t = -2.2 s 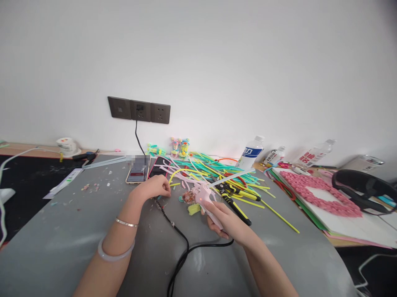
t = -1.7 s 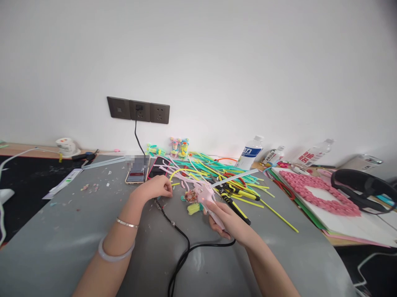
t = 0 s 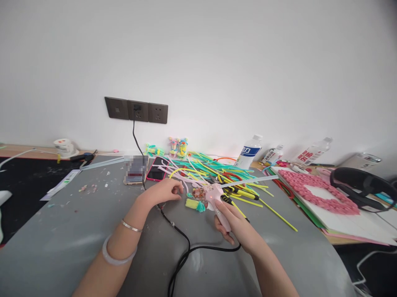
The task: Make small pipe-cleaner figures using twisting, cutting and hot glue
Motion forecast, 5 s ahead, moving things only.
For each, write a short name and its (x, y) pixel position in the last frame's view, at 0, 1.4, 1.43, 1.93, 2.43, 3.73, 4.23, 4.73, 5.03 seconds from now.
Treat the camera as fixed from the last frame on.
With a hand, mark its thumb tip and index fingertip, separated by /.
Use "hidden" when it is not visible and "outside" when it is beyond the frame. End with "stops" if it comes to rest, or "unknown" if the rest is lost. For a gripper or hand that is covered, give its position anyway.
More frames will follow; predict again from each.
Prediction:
pink hot glue gun: (214, 197) (211, 198) (211, 198) (210, 198) (210, 198) (126, 177) (112, 204) (101, 203) (101, 203)
right hand: (213, 198)/(214, 214) (210, 198)/(211, 214) (210, 198)/(210, 213) (208, 200)/(208, 213) (207, 200)/(207, 212) (129, 187)/(132, 183) (114, 214)/(117, 201) (208, 190)/(208, 197) (205, 191)/(202, 192)

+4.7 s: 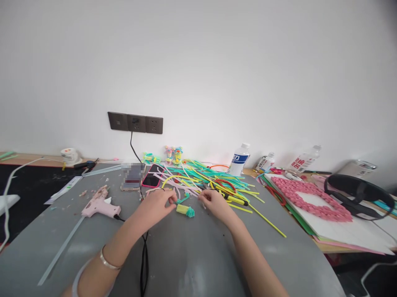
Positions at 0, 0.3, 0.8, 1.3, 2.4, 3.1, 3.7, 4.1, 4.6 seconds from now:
right hand: (199, 196)/(199, 202) (197, 196)/(194, 198) (192, 188)/(190, 196) (191, 192)/(194, 201) (186, 194)/(186, 197) (188, 194)/(187, 196) (186, 190)/(188, 194) (192, 194)/(193, 196) (193, 197)/(193, 198)

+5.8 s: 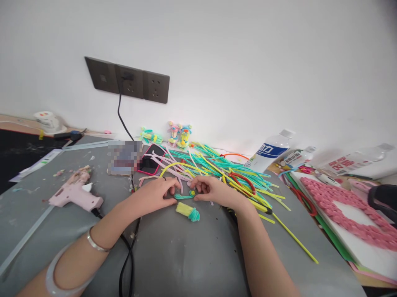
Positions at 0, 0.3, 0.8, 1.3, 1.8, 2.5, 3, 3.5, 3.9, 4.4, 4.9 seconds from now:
teal pipe cleaner with curled ends: (184, 197) (184, 198) (183, 197) (185, 194) (186, 193) (187, 191) (190, 191) (186, 199) stops
tiny yellow pipe-cleaner coil: (192, 193) (192, 194) (193, 193) (195, 189) (196, 188) (198, 189) (199, 189) (197, 189) (195, 190) stops
tiny yellow pipe-cleaner coil: hidden hidden hidden hidden hidden hidden (176, 179) (178, 188) (179, 189) (179, 190) (181, 193)
left hand: (173, 200)/(179, 194) (173, 200)/(179, 194) (173, 200)/(178, 194) (180, 199)/(181, 194) (185, 196)/(184, 194) (184, 190)/(183, 192) (178, 180)/(175, 186) (180, 190)/(172, 197) (181, 191)/(176, 197) (179, 192)/(175, 197) (173, 185)/(174, 188)
right hand: (193, 200)/(191, 191) (193, 201)/(191, 192) (188, 197)/(187, 200) (190, 193)/(189, 197) (191, 192)/(190, 194) (193, 192)/(191, 195) (195, 191)/(194, 194) (190, 191)/(188, 193) (183, 188)/(183, 191) stops

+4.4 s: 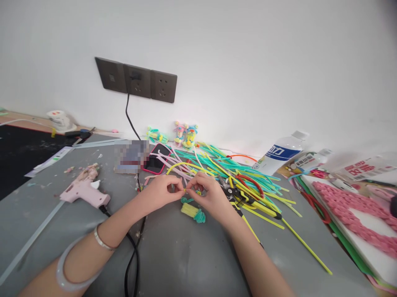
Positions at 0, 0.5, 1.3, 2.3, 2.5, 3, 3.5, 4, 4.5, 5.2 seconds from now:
yellow and teal pipe-cleaner roll: (193, 213) (193, 213) (193, 213) (193, 212) (192, 210) (191, 219) (187, 224) (172, 185) (172, 187) (171, 189)
black and yellow wire cutters: (233, 197) (233, 197) (233, 197) (233, 197) (233, 197) (246, 214) (236, 224) (223, 220) (226, 222) (221, 218)
tiny yellow pipe-cleaner coil: (185, 191) (187, 193) (185, 199) stops
left hand: (185, 192)/(180, 197) (179, 185)/(179, 188) (179, 186)/(180, 189) (191, 207)/(190, 203) (191, 217)/(192, 209) (186, 232)/(189, 219) (181, 227)/(187, 224) (168, 188)/(168, 188) (170, 190)/(168, 191) (171, 192)/(168, 192)
right hand: (188, 189)/(187, 192) (190, 189)/(189, 194) (188, 196)/(188, 201) (260, 178)/(250, 185) (242, 219)/(250, 222) (246, 221)/(247, 233) (234, 245)/(229, 241) (225, 241)/(223, 249) (228, 247)/(229, 258) (222, 243)/(220, 246)

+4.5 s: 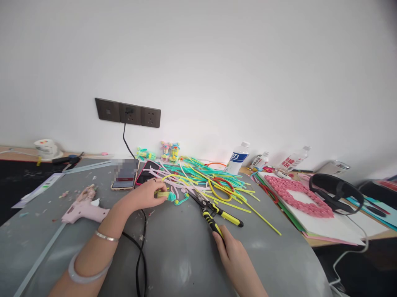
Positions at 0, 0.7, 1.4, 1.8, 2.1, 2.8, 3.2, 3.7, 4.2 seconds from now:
yellow and teal pipe-cleaner roll: (166, 195) (166, 197) (166, 199) (166, 199) (166, 199) (166, 199) (167, 193) (170, 190) (170, 186)
left hand: (165, 196)/(163, 198) (166, 198)/(164, 200) (168, 199)/(165, 200) (168, 198)/(166, 199) (169, 199)/(167, 199) (168, 204)/(167, 198) (169, 198)/(167, 194) (177, 196)/(164, 189) (175, 189)/(171, 184)
right hand: (215, 233)/(217, 243) (211, 234)/(211, 238) (212, 236)/(212, 234) (211, 236)/(213, 237) (210, 235)/(216, 242) (220, 233)/(218, 234) (223, 231)/(218, 234) stops

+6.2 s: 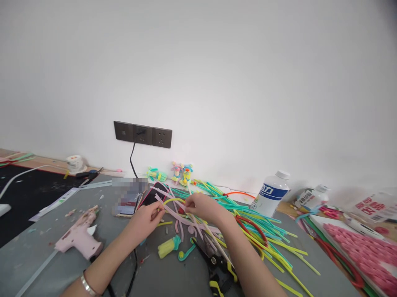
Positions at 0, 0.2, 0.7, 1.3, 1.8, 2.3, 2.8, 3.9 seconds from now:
long bent yellow pipe cleaner: (181, 200) (180, 186) hidden hidden hidden hidden hidden hidden
long pale pink pipe cleaner: (184, 219) (183, 219) (184, 219) (182, 217) (184, 236) (190, 239) (188, 203) (191, 195)
left hand: (165, 211)/(161, 217) (164, 210)/(162, 216) (165, 207)/(163, 214) (168, 212)/(173, 210) (166, 211)/(174, 211) (167, 212)/(174, 212) (169, 214)/(175, 217) (168, 209)/(171, 208)
right hand: (189, 210)/(190, 215) (191, 194)/(191, 203) (213, 185)/(212, 192) (183, 208)/(185, 209) (186, 205)/(190, 216) (187, 230)/(186, 236) (187, 201)/(193, 208) (181, 196)/(178, 210)

